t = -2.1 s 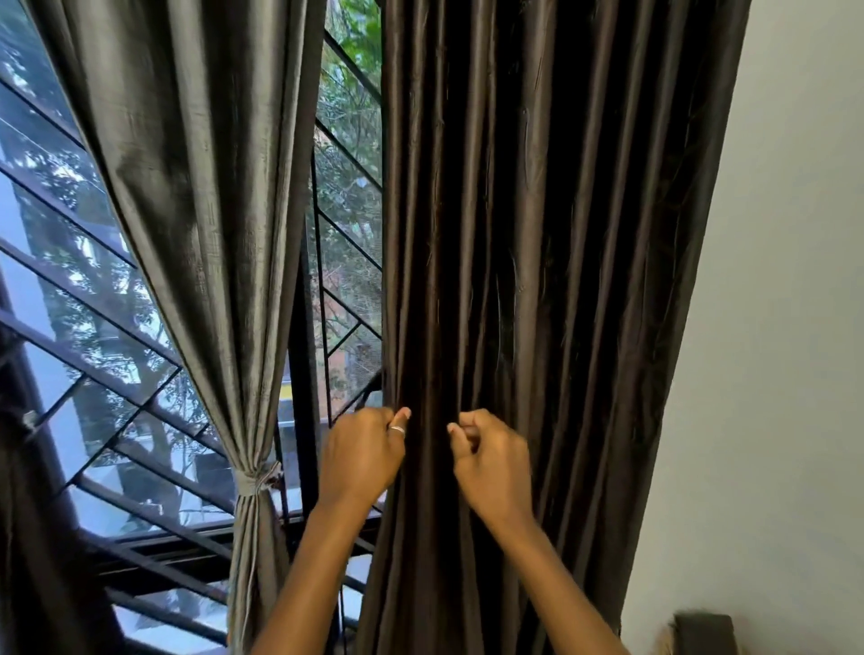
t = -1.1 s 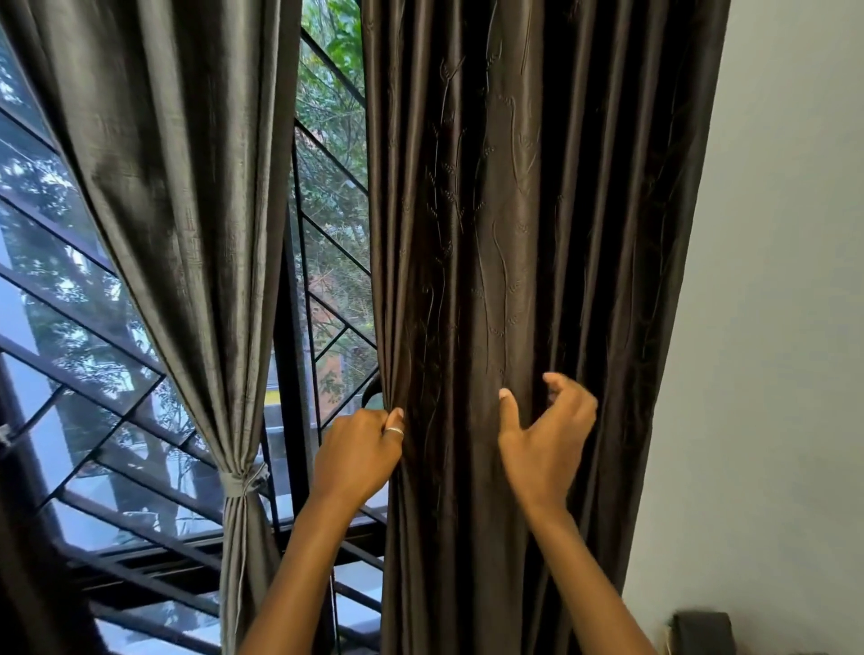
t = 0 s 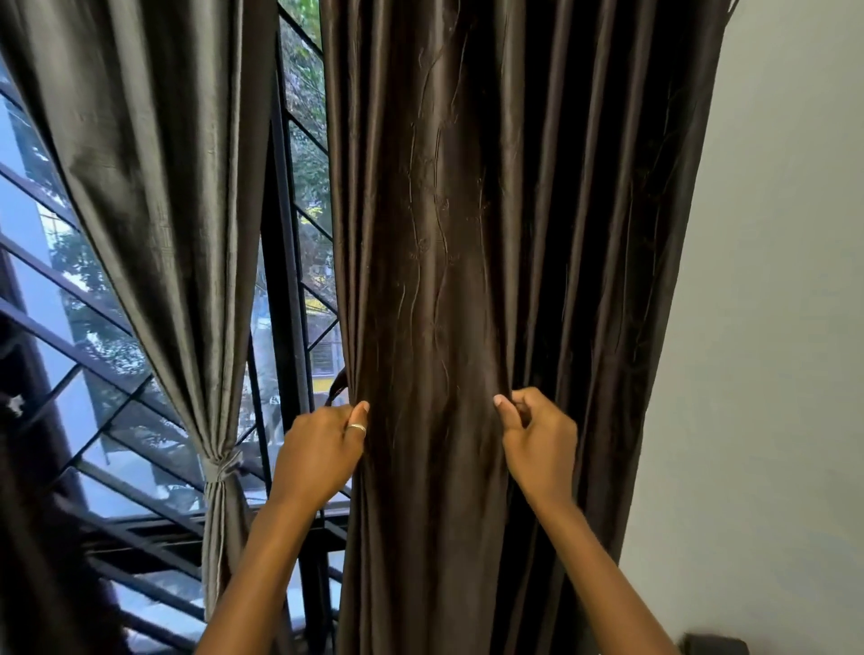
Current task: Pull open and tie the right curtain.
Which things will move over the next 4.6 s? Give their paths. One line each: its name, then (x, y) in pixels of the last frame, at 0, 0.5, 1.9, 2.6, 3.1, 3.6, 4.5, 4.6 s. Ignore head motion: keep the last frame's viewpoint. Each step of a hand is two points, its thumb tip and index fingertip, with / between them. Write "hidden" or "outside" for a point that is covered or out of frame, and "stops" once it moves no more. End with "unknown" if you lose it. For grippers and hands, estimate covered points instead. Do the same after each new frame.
dark brown curtain: (427, 317) (415, 319) (412, 281) (396, 285) (399, 295) (397, 308) (393, 311) (392, 312)
brown fabric tieback: hidden hidden hidden hidden hidden (436, 381) (414, 412) (397, 407)
left hand: (366, 403)/(343, 449) (412, 407)/(414, 447) (415, 387)/(418, 376) (403, 376)/(410, 395) (409, 381)/(410, 352) (407, 388)/(378, 348) (397, 375)/(392, 374) (388, 359)/(393, 375)
right hand: (502, 398)/(507, 415) (425, 412)/(425, 424) (418, 411)/(399, 397) (415, 359)/(441, 354) (404, 367)/(401, 370) (401, 376)/(405, 382) (415, 395)/(404, 388) (421, 397)/(401, 387)

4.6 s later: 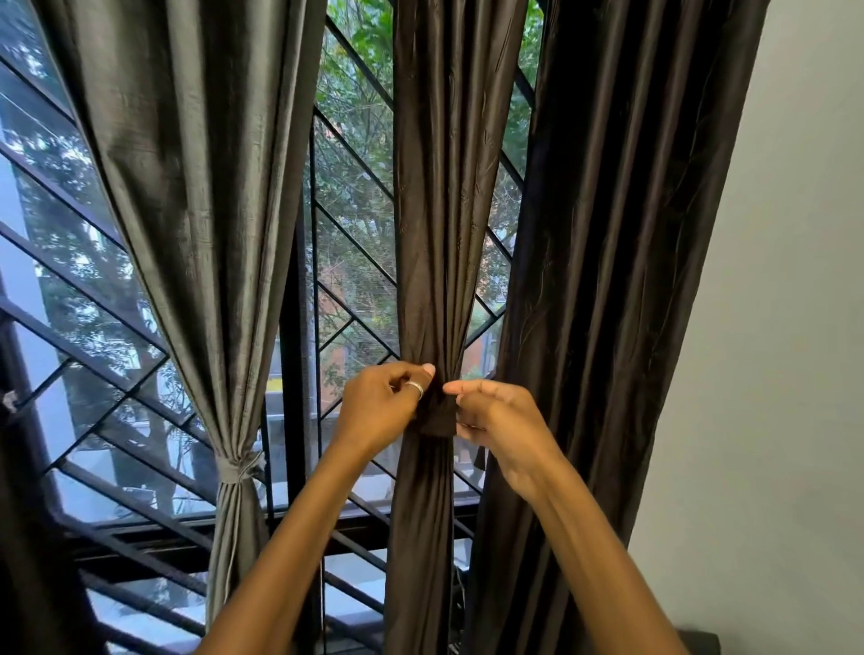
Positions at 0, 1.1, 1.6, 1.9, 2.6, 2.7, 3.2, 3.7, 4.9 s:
dark brown curtain: (435, 317) (433, 314) (436, 305) (434, 296) (431, 293) (428, 295) (434, 303) (435, 306) (435, 311)
brown fabric tieback: (439, 412) (439, 395) (440, 387) (444, 381) (439, 372) (438, 370) (439, 390) (444, 385) (434, 406)
left hand: (432, 364)/(434, 380) (430, 380)/(418, 415) (431, 384)/(440, 362) (429, 398)/(434, 359) (429, 392)/(416, 395) (435, 380)/(414, 388) (430, 384)/(410, 393) (427, 380)/(410, 396) (417, 409)/(412, 395)
right hand: (462, 402)/(442, 392) (427, 432)/(423, 414) (445, 399)/(444, 390) (446, 373)/(458, 366) (433, 345)/(443, 356) (437, 344)/(439, 356) (445, 375)/(443, 382) (412, 433)/(445, 399) (462, 417)/(449, 406)

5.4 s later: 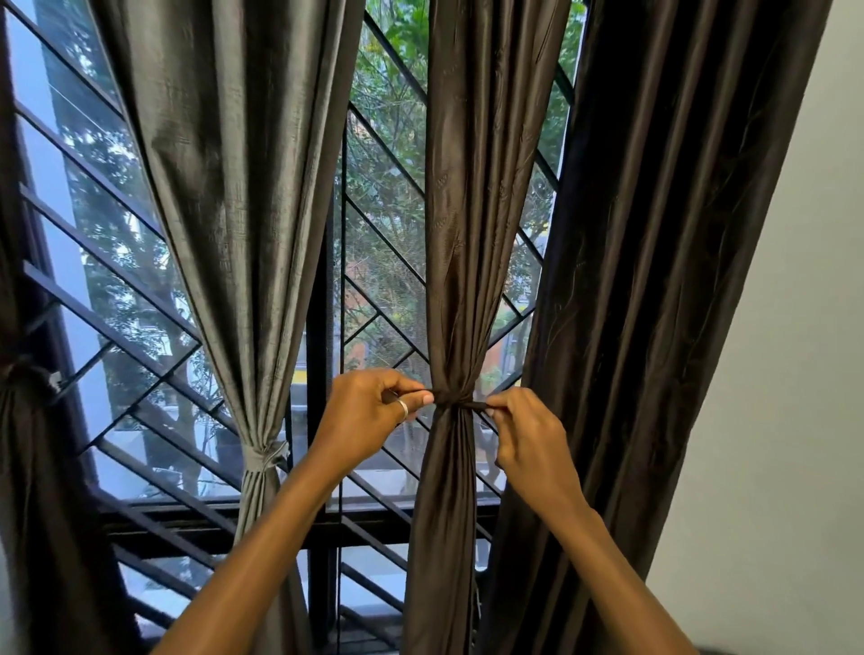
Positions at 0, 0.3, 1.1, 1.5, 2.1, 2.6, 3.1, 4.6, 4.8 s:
dark brown curtain: (632, 317) (632, 317) (632, 317) (632, 317) (681, 344) (678, 346) (648, 338) (666, 351) (676, 345)
brown fabric tieback: (454, 401) (455, 397) (445, 371) stops
left hand: (427, 397)/(424, 389) (429, 396)/(428, 385) (440, 402)/(436, 399) (513, 426)/(511, 439) (578, 432)/(546, 424) (551, 416)/(549, 439) (533, 417)/(525, 449) (612, 424)/(582, 471) (611, 418)/(585, 451)
right hand: (497, 408)/(490, 408) (484, 418)/(479, 420) (508, 427)/(502, 430) (572, 422)/(585, 415) (550, 446)/(550, 457) (554, 459)/(548, 464) (626, 425)/(637, 412) (598, 456)/(593, 465) (594, 468)/(590, 470)

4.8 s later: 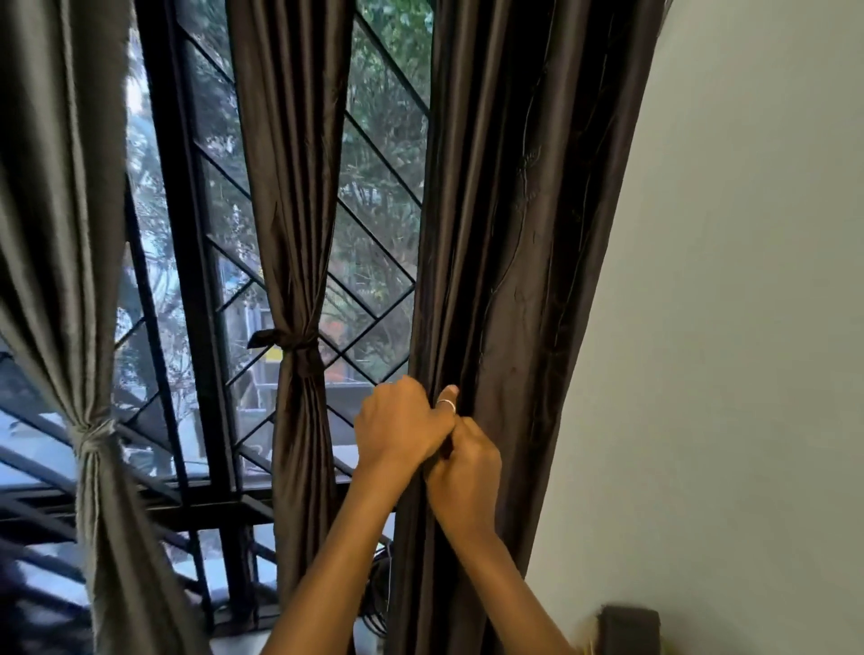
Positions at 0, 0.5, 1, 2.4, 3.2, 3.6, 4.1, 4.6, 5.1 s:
dark brown curtain: (505, 304) (505, 306) (486, 299) (513, 305) (512, 303) (512, 298) (509, 300) (506, 305) (478, 307)
left hand: (454, 386)/(418, 423) (439, 391)/(412, 435) (397, 380)/(366, 421) (466, 375)/(435, 433) (455, 384)/(431, 421) (454, 387)/(428, 426) (402, 373)/(374, 411) (436, 382)/(412, 423) (477, 386)/(461, 429)
right hand: (441, 439)/(433, 442) (502, 409)/(525, 388) (553, 386)/(554, 400) (462, 413)/(456, 422) (521, 398)/(524, 387) (575, 391)/(583, 394) (619, 394)/(624, 414) (570, 410)/(579, 437) (485, 410)/(488, 433)

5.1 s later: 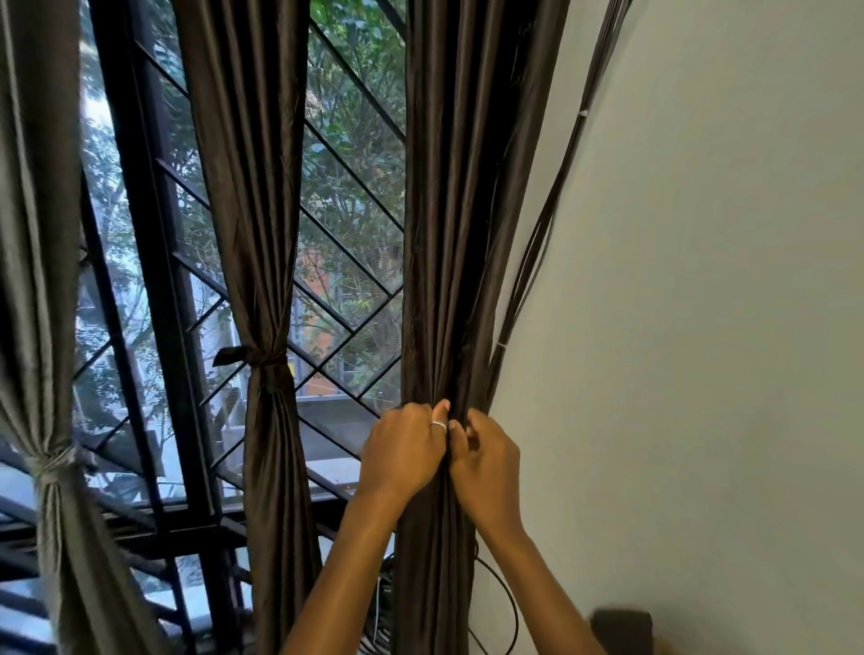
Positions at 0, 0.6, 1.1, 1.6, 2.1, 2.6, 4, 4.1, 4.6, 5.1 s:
dark brown curtain: (448, 317) (457, 308) (456, 309) (467, 305) (461, 297) (460, 298) (471, 305) (469, 307) (462, 305) (466, 300)
left hand: (447, 397)/(433, 441) (452, 401)/(434, 446) (440, 416)/(437, 419) (469, 412)/(463, 402) (454, 409)/(454, 417) (449, 417)/(450, 401) (469, 445)/(467, 410) (467, 450)/(464, 410) (439, 437)/(436, 431) (441, 436)/(453, 426)
right hand: (457, 421)/(459, 444) (435, 442)/(448, 441) (460, 429)/(460, 441) (461, 432)/(449, 408) (451, 433)/(485, 419) (448, 440)/(448, 412) (460, 446)/(453, 420) (459, 445)/(454, 417) (453, 427)/(477, 435) (458, 428)/(477, 457)

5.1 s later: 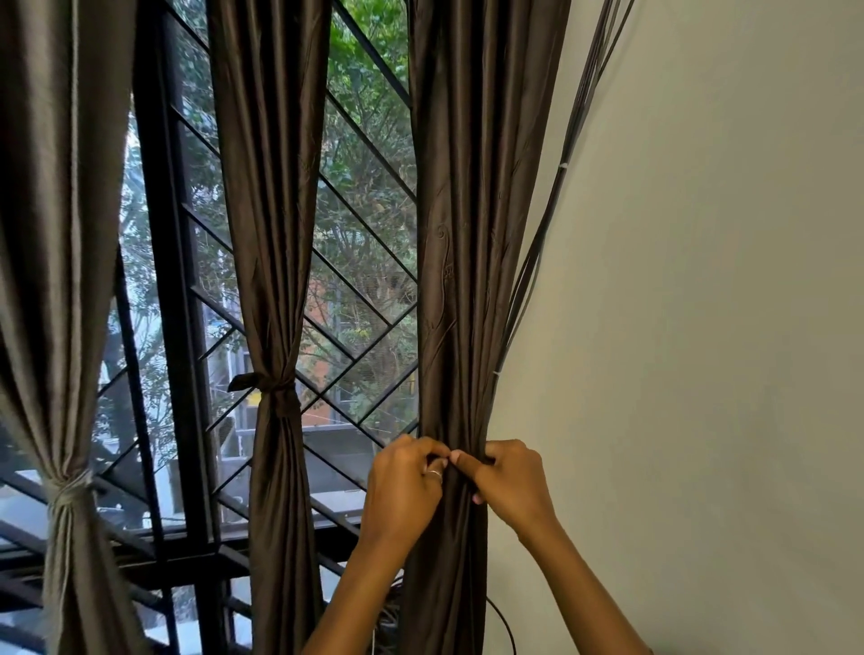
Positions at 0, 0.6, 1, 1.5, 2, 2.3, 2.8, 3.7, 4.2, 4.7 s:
brown fabric tieback: (455, 462) (481, 483) (479, 467) (469, 467) (461, 461) (458, 462) (443, 467) (452, 448) (464, 453) (471, 461)
left hand: (438, 457)/(448, 448) (437, 446)/(450, 438) (490, 474)/(482, 475) (466, 455)/(456, 490) (443, 432)/(449, 470) (438, 437)/(447, 470) (430, 453)/(442, 466) (441, 474)/(434, 483) (445, 479)/(444, 491) (464, 476)/(464, 463)
right hand: (453, 450)/(471, 478) (470, 457)/(453, 460) (479, 457)/(463, 462) (471, 448)/(455, 454) (443, 497)/(447, 476) (450, 493)/(444, 480) (455, 479)/(444, 466) (441, 431)/(446, 438) (446, 426)/(447, 437) (457, 412)/(456, 434)

